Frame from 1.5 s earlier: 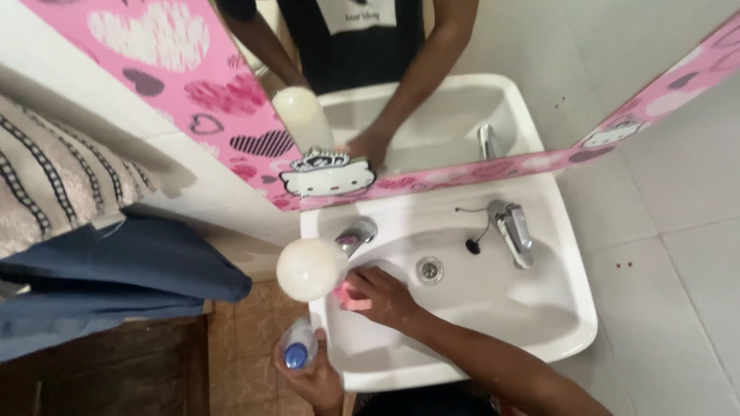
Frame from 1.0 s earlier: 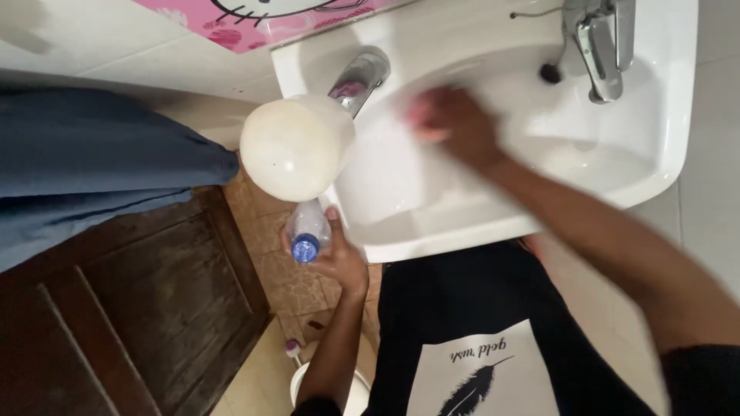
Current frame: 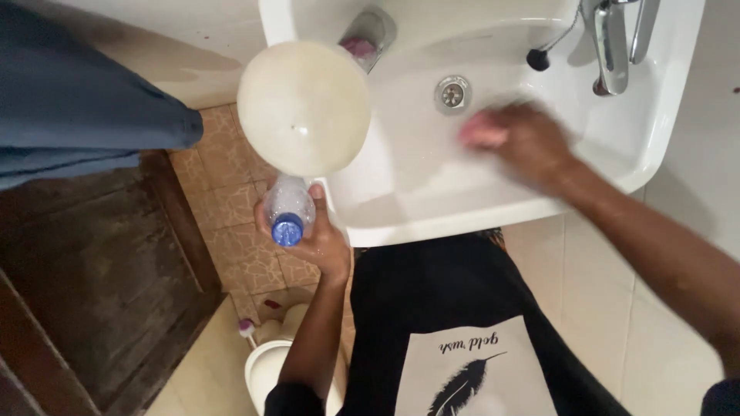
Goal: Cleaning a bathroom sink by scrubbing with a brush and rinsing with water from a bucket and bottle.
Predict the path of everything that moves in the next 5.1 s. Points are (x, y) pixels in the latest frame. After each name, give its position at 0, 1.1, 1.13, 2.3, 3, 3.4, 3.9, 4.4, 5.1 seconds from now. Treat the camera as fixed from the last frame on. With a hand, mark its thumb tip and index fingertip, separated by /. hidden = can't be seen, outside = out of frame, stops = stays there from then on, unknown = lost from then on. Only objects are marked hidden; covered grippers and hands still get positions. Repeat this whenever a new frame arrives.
pink scrub brush with scouring pad: (483, 132) (431, 74) (401, 85) (510, 75) (443, 112) (479, 144) (364, 207) (446, 147) (636, 284)
clear plastic bottle with blue cap: (290, 208) (294, 206) (293, 204) (293, 209) (289, 207) (283, 204) (280, 208) (299, 288) (684, 190)
left hand: (317, 188)/(266, 195) (322, 190)/(271, 196) (321, 189)/(270, 196) (322, 191)/(271, 197) (316, 190)/(264, 193) (312, 191)/(259, 195) (306, 195)/(256, 201) (340, 270)/(262, 262) (704, 128)/(698, 131)
right hand: (466, 154)/(460, 151) (431, 78)/(422, 78) (415, 83)/(406, 80) (514, 64)/(500, 66) (433, 118)/(454, 102) (461, 160)/(464, 145) (365, 219)/(362, 200) (436, 157)/(430, 148) (661, 222)/(646, 222)

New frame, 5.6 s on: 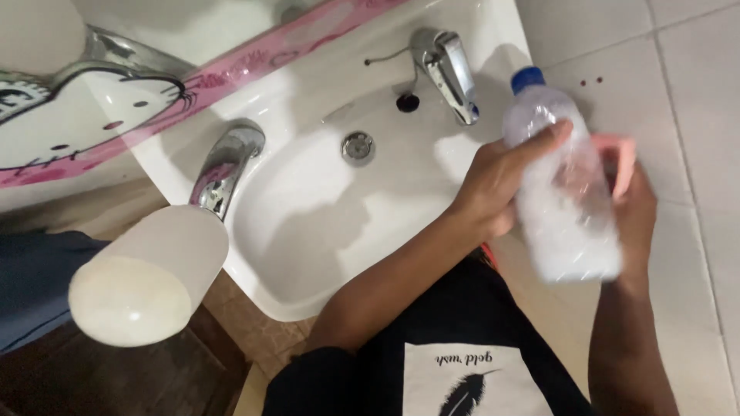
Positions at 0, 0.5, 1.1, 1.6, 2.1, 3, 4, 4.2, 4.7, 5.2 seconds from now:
pink scrub brush with scouring pad: (607, 168) (498, 87) (464, 51) (415, 152) (367, 223) (280, 193) (315, 159) (393, 117) (379, 192) (365, 194)
clear plastic bottle with blue cap: (561, 185) (395, 221) (383, 220) (315, 215) (285, 282) (243, 391) (264, 386) (294, 341) (273, 327) (209, 347)
left hand: (553, 133)/(561, 141) (411, 253)/(395, 192) (388, 248)/(387, 192) (341, 235)/(311, 183) (315, 291)/(282, 265) (261, 393)/(232, 358) (271, 375)/(258, 325) (277, 310)/(289, 272) (267, 303)/(254, 263) (245, 352)/(155, 293)
right hand: (554, 172)/(560, 145) (472, 95)/(474, 66) (471, 71)/(489, 39) (428, 161)/(407, 134) (376, 225)/(353, 204) (286, 178)/(276, 193) (327, 141)/(311, 159) (410, 98)/(396, 125) (379, 181)/(374, 172) (356, 190)/(351, 184)

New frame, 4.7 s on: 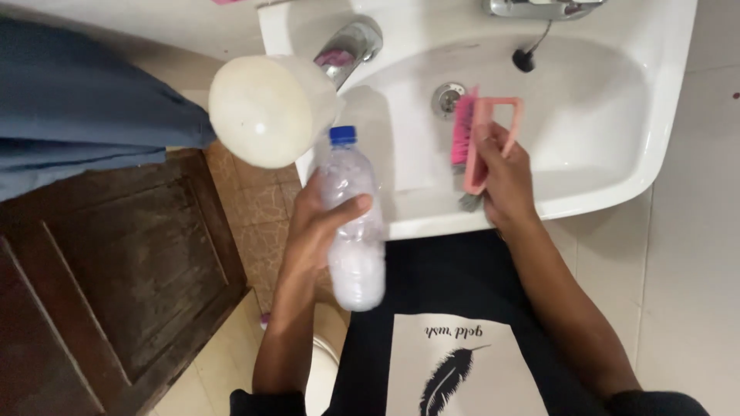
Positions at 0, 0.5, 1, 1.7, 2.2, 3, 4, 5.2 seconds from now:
pink scrub brush with scouring pad: (481, 143) (464, 142) (461, 143) (331, 128) (316, 73) (310, 131) (346, 116) (377, 129)
clear plastic bottle with blue cap: (351, 223) (309, 207) (350, 216) (279, 275) (221, 273) (209, 265) (202, 284) (440, 231)
chrome tap with white cylindrical filter: (280, 104) (304, 99) (388, 70) stops
left hand: (360, 195)/(350, 162) (337, 225)/(285, 138) (331, 174)/(348, 158) (293, 250)/(299, 207) (239, 262)/(258, 218) (228, 257)/(239, 213) (214, 268)/(238, 229) (456, 252)/(475, 187)
right hand: (490, 129)/(480, 124) (461, 134)/(451, 130) (460, 141)/(452, 140) (331, 142)/(345, 119) (298, 95)/(319, 81) (306, 168)/(315, 137) (334, 121)/(328, 116) (386, 103)/(394, 86)

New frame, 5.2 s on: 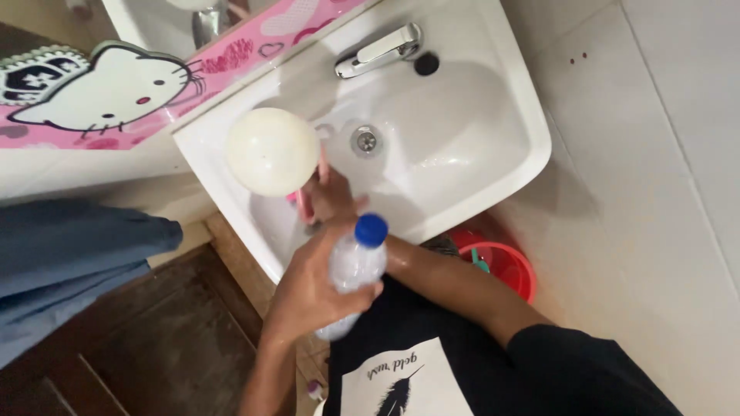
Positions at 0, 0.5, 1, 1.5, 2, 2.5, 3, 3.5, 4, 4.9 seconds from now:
pink scrub brush with scouring pad: (308, 192) (366, 126) (402, 133) (466, 155) (317, 72) (329, 63) (282, 142) (336, 130) (302, 158) (358, 150)
clear plastic bottle with blue cap: (350, 275) (360, 182) (300, 262) (380, 152) (294, 259) (236, 317) (245, 312) (241, 327) (242, 332) (216, 298)
chrome lever faucet: (379, 51) (391, 50) (404, 60) (395, 56) stops
chrome tap with white cylindrical filter: (273, 150) (257, 160) (161, 188) stops
left hand: (375, 288)/(368, 225) (364, 212)/(331, 167) (318, 239)/(276, 201) (348, 110)/(362, 104) (294, 227)/(304, 202) (256, 298)/(240, 249) (266, 296)/(252, 251) (258, 310)/(246, 269) (261, 315)/(249, 274) (237, 300)/(202, 276)
right hand: (303, 169)/(311, 150) (367, 134)/(383, 61) (393, 140)/(396, 96) (457, 157)/(456, 131) (308, 110)/(327, 77) (301, 98)/(319, 69) (281, 159)/(284, 121) (350, 112)/(338, 125) (315, 144)/(309, 140) (351, 166)/(343, 162)

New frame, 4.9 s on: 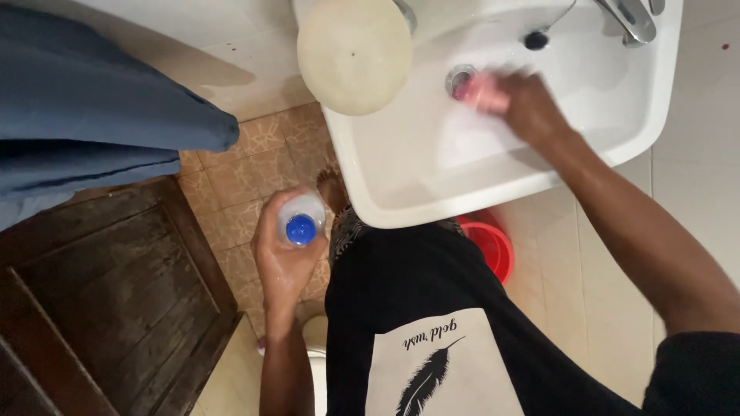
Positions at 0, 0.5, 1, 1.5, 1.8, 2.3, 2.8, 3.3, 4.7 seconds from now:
pink scrub brush with scouring pad: (482, 92) (517, 83) (495, 135) (387, 182) (508, 146) (448, 193) (591, 124) (438, 95) (429, 86)
clear plastic bottle with blue cap: (301, 220) (298, 186) (292, 218) (280, 229) (271, 241) (268, 261) (343, 289) (419, 221) (438, 149)
left hand: (319, 227)/(293, 190) (323, 188)/(276, 174) (315, 218)/(272, 198) (298, 237)/(284, 206) (279, 255)/(279, 225) (273, 269)/(286, 239) (354, 304)/(367, 264) (435, 220)/(410, 218) (451, 154)/(438, 127)
right hand: (467, 109)/(456, 102) (504, 104)/(494, 104) (476, 146)/(474, 141) (389, 188)/(402, 169) (481, 152)/(483, 162) (432, 196)/(457, 196) (568, 133)/(594, 129) (444, 100)/(437, 78) (443, 111)/(444, 62)

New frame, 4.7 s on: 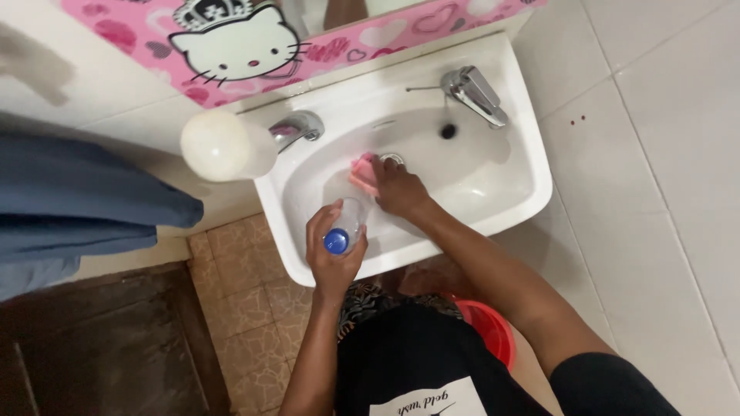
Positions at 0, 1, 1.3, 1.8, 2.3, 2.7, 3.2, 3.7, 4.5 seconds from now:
pink scrub brush with scouring pad: (367, 174) (359, 162) (312, 183) (361, 149) (407, 170) (513, 111) (448, 146) (587, 227) (562, 139)
clear plastic bottle with blue cap: (345, 225) (313, 252) (318, 255) (319, 256) (329, 222) (348, 225) (361, 205) (508, 175) (498, 203)
chrome lever faucet: (475, 95) (475, 95) (475, 95) (475, 95) (475, 95) (467, 94) (445, 99) stops
left hand: (362, 228)/(336, 208) (326, 266)/(291, 249) (333, 267)/(298, 252) (332, 266)/(291, 252) (345, 223)/(311, 201) (367, 233)/(333, 201) (381, 225)/(346, 188) (501, 126)/(507, 135) (506, 167)/(511, 175)
right hand: (382, 193)/(376, 156) (366, 165)/(357, 152) (334, 184)/(323, 161) (369, 166)/(357, 147) (400, 181)/(415, 159) (507, 115)/(519, 105) (446, 146)/(439, 142) (585, 227)/(571, 223) (549, 152)/(562, 137)

